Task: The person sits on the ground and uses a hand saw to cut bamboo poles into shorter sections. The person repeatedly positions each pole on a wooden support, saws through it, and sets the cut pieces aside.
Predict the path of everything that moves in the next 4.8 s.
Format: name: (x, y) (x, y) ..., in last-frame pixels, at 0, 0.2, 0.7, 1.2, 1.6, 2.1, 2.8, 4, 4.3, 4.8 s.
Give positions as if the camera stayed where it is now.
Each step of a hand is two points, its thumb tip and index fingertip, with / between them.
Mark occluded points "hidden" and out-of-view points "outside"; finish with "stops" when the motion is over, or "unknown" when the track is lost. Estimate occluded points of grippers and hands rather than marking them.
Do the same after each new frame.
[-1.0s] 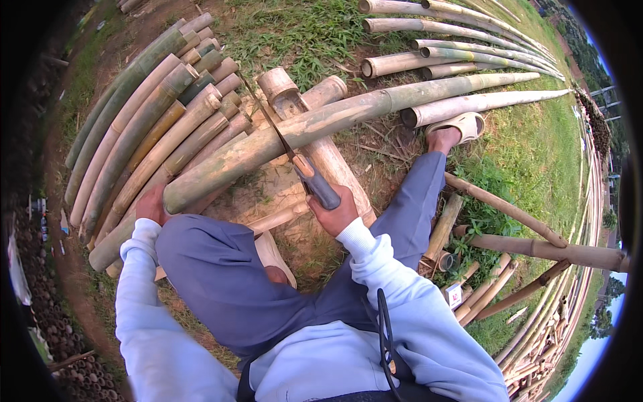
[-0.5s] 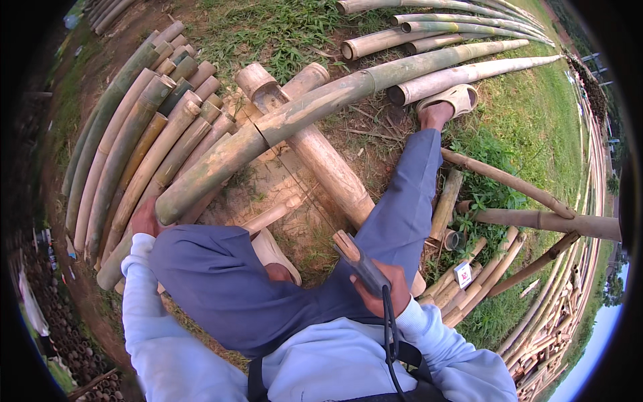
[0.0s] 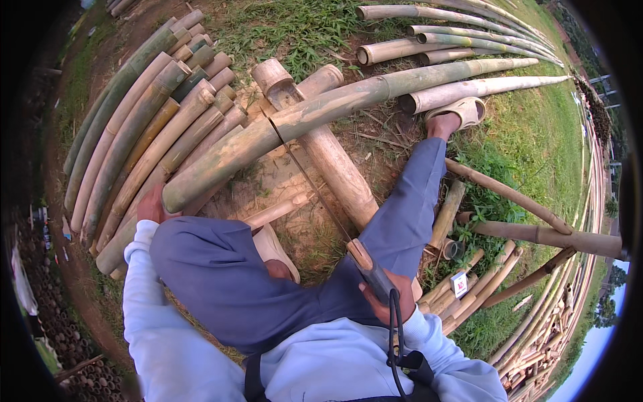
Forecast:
hand saw: (340, 229) (299, 198) (338, 223) (347, 182) (465, 189) (486, 209) (502, 239) (501, 296) (493, 278) (493, 278)
short green bamboo section: (221, 166) (222, 165) (220, 166) (211, 163) (200, 138) (181, 156) (210, 175) stops
left hand: (175, 210)/(163, 185) (178, 212)/(165, 184) (176, 213)/(162, 184) (169, 205)/(160, 188) (173, 201)/(153, 176) (157, 198)/(138, 174) (198, 206)/(205, 194) outside outside/(521, 393) (535, 366)/(565, 330)
right hand: (360, 283)/(361, 271) (348, 253)/(349, 245) (361, 284)/(361, 274) (327, 231)/(330, 223) (436, 257)/(441, 251) (462, 250)/(461, 256) (440, 242)/(443, 246) (398, 297)/(406, 294) (392, 289)/(400, 286) (393, 293)/(400, 288)

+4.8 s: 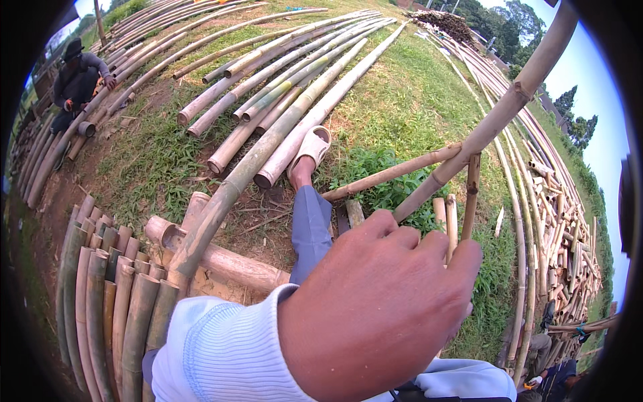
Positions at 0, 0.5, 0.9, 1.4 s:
left hand: (445, 317)/(453, 259) (360, 155)/(350, 144) (231, 190)/(223, 183) (218, 215)/(209, 202)
right hand: (365, 322)/(367, 315) (313, 342)/(318, 329) outside/(229, 389) outside

